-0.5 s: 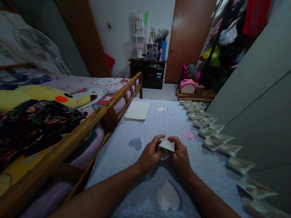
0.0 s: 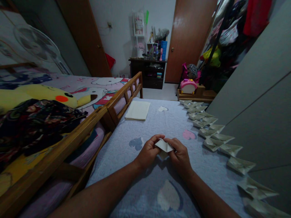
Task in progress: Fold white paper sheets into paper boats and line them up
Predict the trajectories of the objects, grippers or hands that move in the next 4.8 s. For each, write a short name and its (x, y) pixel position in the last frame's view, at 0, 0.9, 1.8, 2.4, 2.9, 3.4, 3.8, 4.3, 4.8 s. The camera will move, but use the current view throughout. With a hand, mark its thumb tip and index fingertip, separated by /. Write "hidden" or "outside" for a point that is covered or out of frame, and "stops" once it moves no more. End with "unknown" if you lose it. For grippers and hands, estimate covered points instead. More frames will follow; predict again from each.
left hand: (164, 149)/(165, 138) (161, 152)/(165, 141) (160, 149)/(163, 150) (162, 144)/(164, 148) (162, 143)/(166, 143) (164, 147)/(168, 153) (163, 148)/(164, 151) (161, 148)/(160, 150) (158, 151)/(162, 146)

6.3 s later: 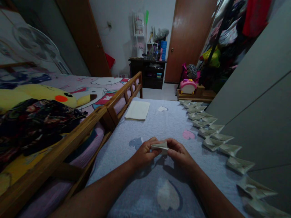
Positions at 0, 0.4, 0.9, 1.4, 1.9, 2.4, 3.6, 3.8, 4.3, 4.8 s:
folded white paper sheet: (160, 147) (160, 146) (161, 150) (162, 151) (164, 149) (158, 144) (160, 154) (159, 154) (161, 149) (165, 148)
left hand: (164, 150)/(165, 154) (162, 151)/(165, 140) (162, 145)/(158, 151) (160, 142)/(157, 151) (165, 148)/(162, 150) (159, 138)/(156, 141) (163, 145)/(158, 151) (162, 144)/(156, 151) (154, 140)/(155, 135) (164, 155)/(166, 152)
right hand: (167, 151)/(164, 146) (164, 151)/(163, 146) (165, 146)/(166, 149) (165, 144)/(166, 152) (168, 141)/(168, 149) (163, 148)/(167, 154) (162, 147)/(165, 156) (163, 147)/(165, 156) (167, 145)/(169, 154) (169, 143)/(171, 153)

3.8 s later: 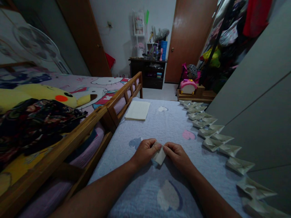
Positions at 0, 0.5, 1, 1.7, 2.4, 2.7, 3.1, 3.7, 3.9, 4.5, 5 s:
folded white paper sheet: (159, 154) (161, 149) (165, 149) (163, 155) (161, 155) (160, 155) (160, 154) (162, 154) (162, 152) (162, 153) (163, 155)
left hand: (162, 145)/(156, 151) (154, 140)/(155, 135) (164, 155)/(166, 152) (162, 155)/(164, 156) (156, 150)/(156, 152) (155, 149)/(154, 151) (155, 149)/(153, 151) (160, 155)/(162, 156) (161, 163)/(166, 157) (162, 167)/(163, 157) (160, 167)/(161, 154)
right hand: (163, 147)/(165, 156) (167, 145)/(169, 155) (169, 143)/(171, 153) (169, 158)/(164, 152) (166, 151)/(166, 155) (166, 150)/(167, 154) (166, 150)/(168, 154) (166, 150)/(168, 153) (166, 149)/(168, 153) (165, 150)/(168, 150) (172, 152)/(170, 148)

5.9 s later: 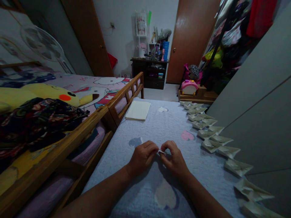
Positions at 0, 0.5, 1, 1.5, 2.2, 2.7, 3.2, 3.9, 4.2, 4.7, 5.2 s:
left hand: (156, 150)/(159, 152) (155, 148)/(156, 147) (155, 155)/(155, 158) (155, 150)/(155, 152) (155, 149)/(152, 150) (155, 149)/(152, 150) (156, 150)/(156, 148) (152, 159)/(153, 159) (149, 158)/(151, 160) (156, 155)/(155, 149) (158, 148)/(156, 151)
right hand: (163, 153)/(163, 152) (166, 149)/(165, 152) (167, 156)/(163, 157) (166, 151)/(165, 154) (166, 150)/(167, 153) (166, 151)/(167, 154) (166, 151)/(164, 150) (163, 151)/(165, 150) (168, 152)/(168, 150) (165, 149)/(165, 150) (162, 153)/(162, 145)

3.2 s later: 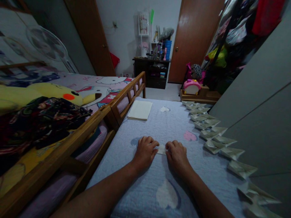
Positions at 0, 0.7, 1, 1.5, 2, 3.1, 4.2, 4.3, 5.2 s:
left hand: (158, 150)/(158, 148) (154, 158)/(155, 158) (151, 158)/(152, 160) (158, 155)/(157, 149) (160, 148)/(158, 151) (163, 155)/(162, 149) (160, 154)/(162, 147) (160, 152)/(162, 147) (162, 147)/(159, 140)
right hand: (168, 151)/(166, 150) (165, 151)/(167, 150) (170, 152)/(169, 150) (167, 149)/(167, 150) (164, 153)/(164, 145) (160, 154)/(163, 148) (165, 153)/(163, 151) (166, 153)/(162, 151) (161, 150)/(165, 157)

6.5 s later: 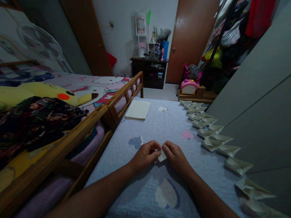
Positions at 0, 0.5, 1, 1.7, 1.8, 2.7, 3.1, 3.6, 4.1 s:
folded white paper sheet: (161, 155) (160, 150) (158, 151) stops
left hand: (162, 153)/(160, 152) (158, 148)/(161, 148) (155, 155)/(158, 152) (154, 149)/(153, 151) (153, 148)/(153, 150) (154, 149)/(157, 147) (156, 157)/(158, 154) (151, 157)/(152, 160) (152, 154)/(152, 157)
right hand: (162, 146)/(163, 153) (168, 155)/(161, 150) (163, 153)/(159, 153) (163, 148)/(162, 151) (163, 148)/(162, 151) (162, 148)/(163, 149) (160, 147)/(163, 148) (164, 148)/(163, 145) (162, 149)/(163, 150)

